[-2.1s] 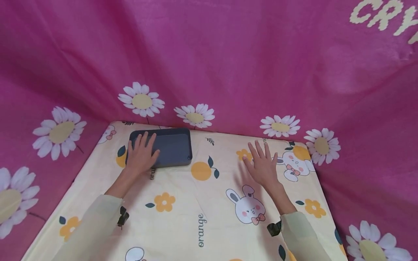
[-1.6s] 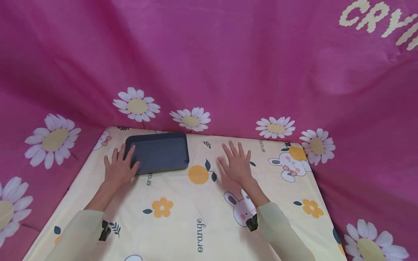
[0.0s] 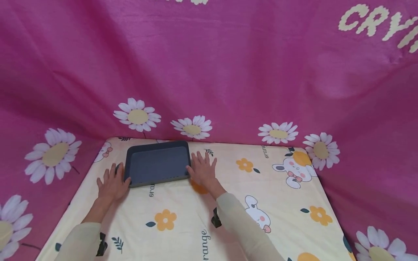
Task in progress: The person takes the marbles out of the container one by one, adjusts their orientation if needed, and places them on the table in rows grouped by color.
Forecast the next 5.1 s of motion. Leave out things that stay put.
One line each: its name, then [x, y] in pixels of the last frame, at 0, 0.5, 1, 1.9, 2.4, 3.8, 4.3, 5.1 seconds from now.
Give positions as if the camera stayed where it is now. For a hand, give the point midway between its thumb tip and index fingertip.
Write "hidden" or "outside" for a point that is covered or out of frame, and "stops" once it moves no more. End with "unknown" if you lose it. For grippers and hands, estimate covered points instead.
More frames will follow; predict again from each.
dark gray rectangular tray: [157, 164] [158, 164] [158, 164] [160, 163] [166, 162] [194, 163] [203, 163] [215, 167]
left hand: [131, 170] [132, 169] [132, 169] [134, 166] [140, 164] [168, 161] [176, 161] [189, 165]

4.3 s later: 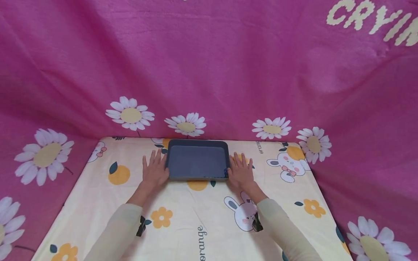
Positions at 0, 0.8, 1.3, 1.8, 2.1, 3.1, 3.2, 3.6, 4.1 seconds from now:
dark gray rectangular tray: [198, 160] [210, 164] [218, 167] stops
left hand: [171, 159] [184, 163] unknown
right hand: [231, 160] [242, 164] [250, 166] [250, 166] [250, 166] [236, 172] [233, 174] [226, 177] [222, 180]

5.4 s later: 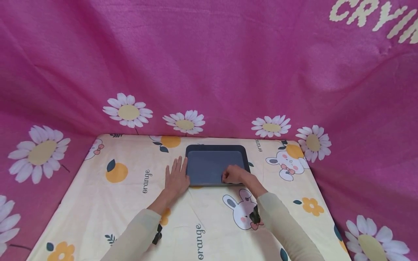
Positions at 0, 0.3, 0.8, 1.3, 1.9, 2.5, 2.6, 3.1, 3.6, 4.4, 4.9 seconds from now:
blue glass marble: hidden hidden hidden hidden [220, 168] [206, 192] [205, 192] [200, 197] stops
right hand: [227, 180] [226, 180] [223, 176] [224, 175] [223, 165] [208, 191] [207, 192] [203, 195] [200, 196] [202, 194] [223, 171]

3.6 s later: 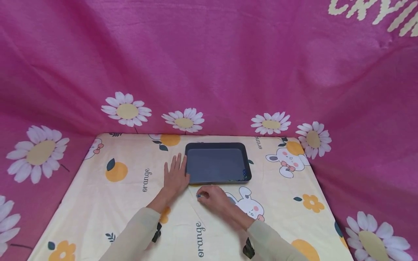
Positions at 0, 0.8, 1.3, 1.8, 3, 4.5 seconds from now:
right hand: [200, 194] [202, 192] [222, 169] [238, 166] [242, 167] [221, 172]

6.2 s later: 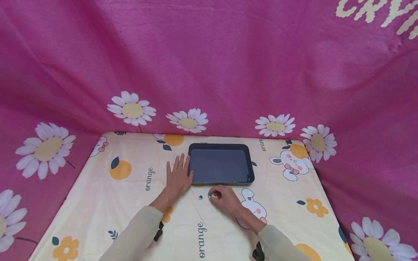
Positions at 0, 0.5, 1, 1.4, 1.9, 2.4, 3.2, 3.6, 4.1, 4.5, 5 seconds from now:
blue glass marble: hidden hidden hidden hidden hidden hidden hidden hidden [227, 179] [220, 194] [217, 200]
right hand: [212, 193] [226, 178] [242, 169] [244, 171] [244, 169] [245, 171] [245, 171] [245, 167] [228, 175] [222, 192] [218, 198]

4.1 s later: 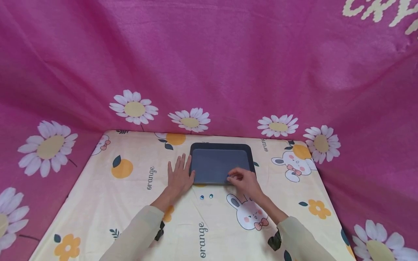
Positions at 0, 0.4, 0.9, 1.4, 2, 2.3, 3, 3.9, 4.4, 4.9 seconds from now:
blue glass marble: [229, 179] [222, 194] [218, 200] [217, 198] stops
right hand: [230, 175] [224, 192] [220, 198] [219, 196] [219, 196] [218, 196] [220, 195] [235, 176] stops

